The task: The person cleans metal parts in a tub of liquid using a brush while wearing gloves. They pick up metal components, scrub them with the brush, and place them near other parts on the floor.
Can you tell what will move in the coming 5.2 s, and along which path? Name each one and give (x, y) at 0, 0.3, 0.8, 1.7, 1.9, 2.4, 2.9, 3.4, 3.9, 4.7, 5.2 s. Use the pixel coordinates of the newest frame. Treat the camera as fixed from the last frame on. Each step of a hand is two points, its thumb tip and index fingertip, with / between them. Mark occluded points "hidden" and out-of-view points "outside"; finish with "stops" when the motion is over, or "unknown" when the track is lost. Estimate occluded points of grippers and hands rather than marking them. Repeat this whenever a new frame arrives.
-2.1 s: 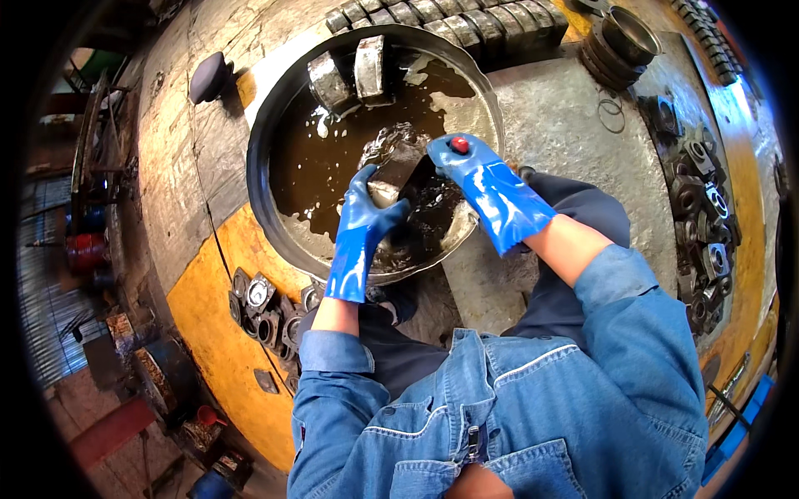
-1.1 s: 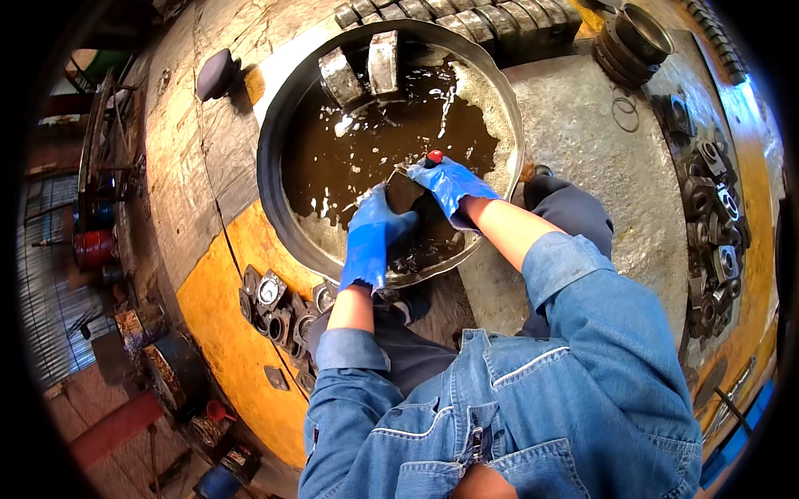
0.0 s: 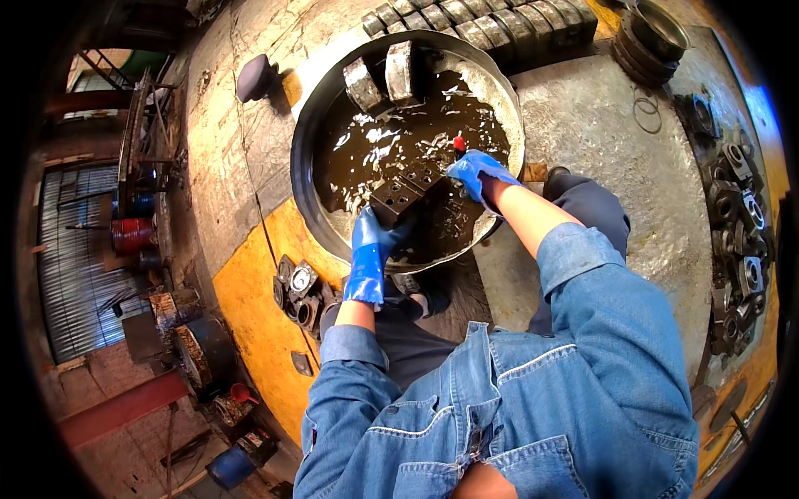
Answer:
red-handled scrub brush: (459, 150) (423, 156) (417, 152) (408, 155) (430, 142) (419, 154) (422, 154) (442, 156) (397, 164) (387, 173) (429, 147)
left hand: (411, 219)/(385, 206) (393, 224)/(382, 207) (408, 228)/(385, 206) (400, 235)/(378, 212) (405, 230)/(382, 209) (402, 229)/(383, 205) (404, 231)/(383, 207) (401, 232)/(379, 227) (403, 233)/(379, 213) stops
right hand: (450, 172)/(458, 175) (412, 167)/(422, 166) (410, 164)/(416, 166) (409, 172)/(418, 170) (426, 157)/(436, 158) (412, 162)/(414, 161) (414, 167)/(418, 166) (439, 160)/(447, 158) (391, 182)/(404, 177) (390, 183)/(395, 178) (427, 154)/(435, 149)

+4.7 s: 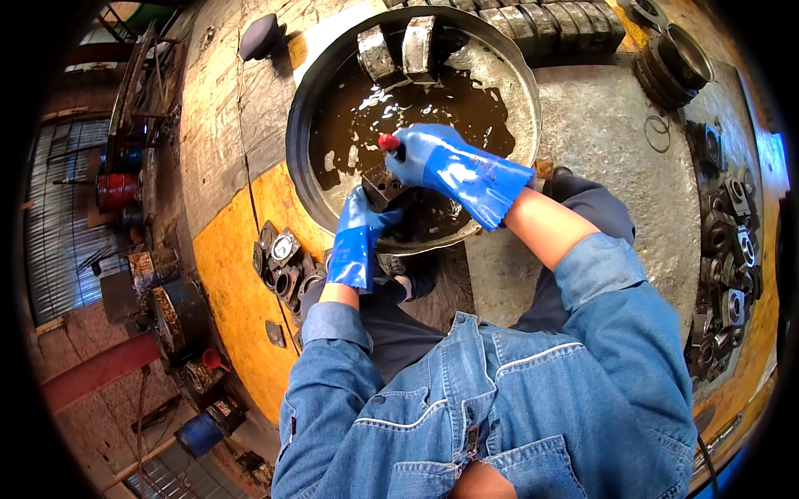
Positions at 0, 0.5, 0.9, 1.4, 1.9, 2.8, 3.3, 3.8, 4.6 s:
red-handled scrub brush: (392, 147) (438, 127) (422, 111) (409, 131) (463, 124) (448, 111) (412, 130) (433, 118) (439, 123)
right hand: (395, 158)/(400, 154) (435, 133)/(443, 129) (410, 114)/(420, 128) (406, 158)/(414, 158) (456, 139)/(463, 142) (429, 127)/(437, 136) (395, 153)/(395, 149) (428, 136)/(430, 137) (431, 140)/(426, 133)

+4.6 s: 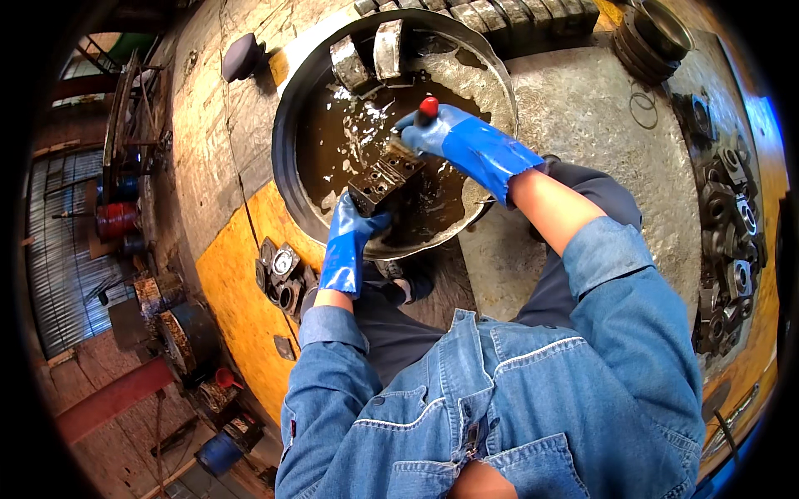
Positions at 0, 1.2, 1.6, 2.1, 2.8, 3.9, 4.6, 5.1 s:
metal bearing housing with drilled holes: (385, 181) (395, 178) (402, 188) (404, 194) (430, 211) (418, 227) (427, 215) (430, 214)
left hand: (390, 212)/(369, 186) (393, 180)/(393, 189) (391, 178)/(397, 171) (389, 180)/(394, 160) (399, 157)/(417, 141) (385, 220)/(386, 174) (390, 170)/(412, 147) (372, 180)/(402, 161)
right hand: (412, 140)/(407, 134) (425, 215)/(422, 212) (435, 190)/(414, 188) (388, 188)/(400, 189) (364, 226)/(403, 209) (385, 215)/(412, 202) (368, 229)/(407, 194) (398, 196)/(426, 184)

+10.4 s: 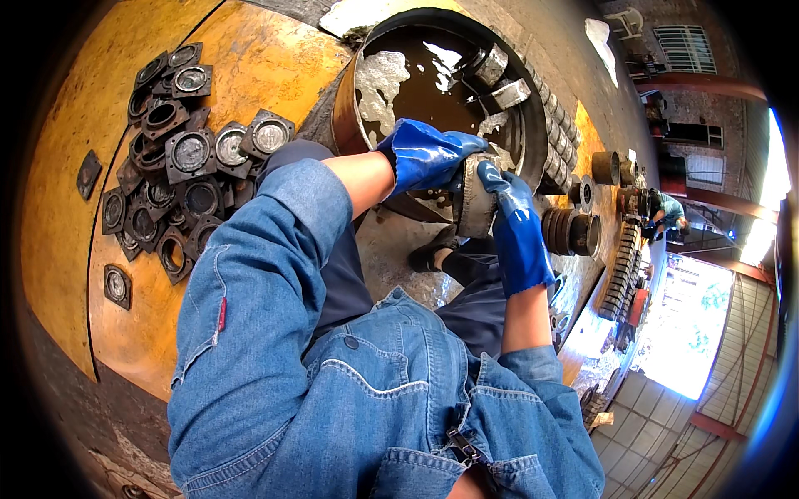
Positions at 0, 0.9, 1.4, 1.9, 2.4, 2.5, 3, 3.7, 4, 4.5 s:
metal bearing housing with drilled holes: (476, 196) (477, 199) (455, 149) (482, 136) (599, 344) (586, 387) hidden hidden hidden hidden
curved shiny metal bearing housing: (488, 66) (488, 66) (488, 66) (488, 66) (488, 66) (488, 66) (488, 66) (507, 71) (474, 57) (483, 99)
left hand: (489, 140)/(496, 158) (495, 157)/(498, 176) (432, 115)/(439, 136) (464, 91)/(450, 104) (618, 277)/(604, 280) (620, 279)/(607, 280) (480, 154)/(457, 149) (498, 56)/(478, 53) (465, 37)/(454, 46) (448, 60)/(437, 73)
right hand: (496, 167)/(486, 170) (482, 179)/(484, 177) (473, 180)/(470, 179) (511, 187)/(497, 178) (609, 342)/(605, 340) (605, 388)/(601, 392) (563, 238)/(562, 223) (466, 177)/(470, 174) (469, 178)/(469, 187) (492, 185)/(489, 184)

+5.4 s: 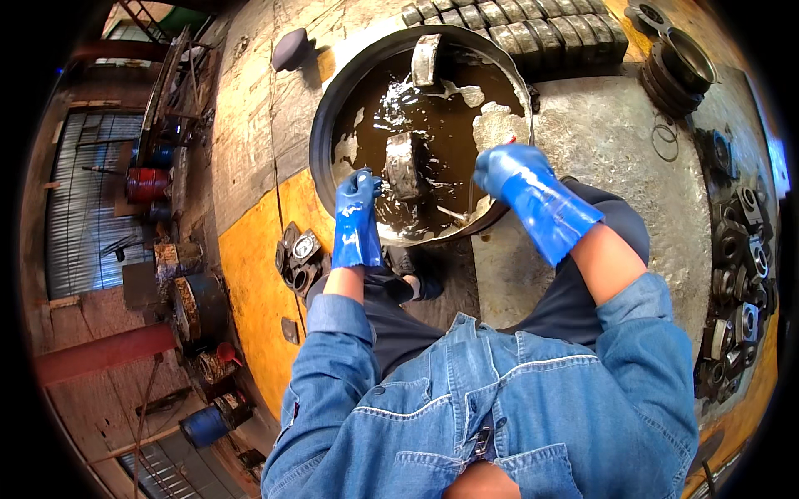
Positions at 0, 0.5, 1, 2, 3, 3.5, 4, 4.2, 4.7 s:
curved shiny metal bearing housing: (402, 166) (402, 166) (402, 166) (371, 158) stops
thin bent metal wire tool: (469, 200) (455, 171) (420, 173) (425, 161) (441, 170) (431, 166) (439, 171) (433, 181) (434, 186)
left hand: (373, 168)/(378, 168) (415, 167)/(437, 173) (398, 154)/(416, 165) (392, 176)/(375, 175) (400, 182)/(380, 177) stops
right hand: (485, 179)/(490, 173) (487, 154)/(487, 161) (457, 176)/(456, 169) (455, 168)/(458, 169) (462, 177)/(467, 175) (457, 172)/(463, 173) (461, 181)/(467, 180) (456, 184)/(461, 185) (464, 195)/(467, 193)

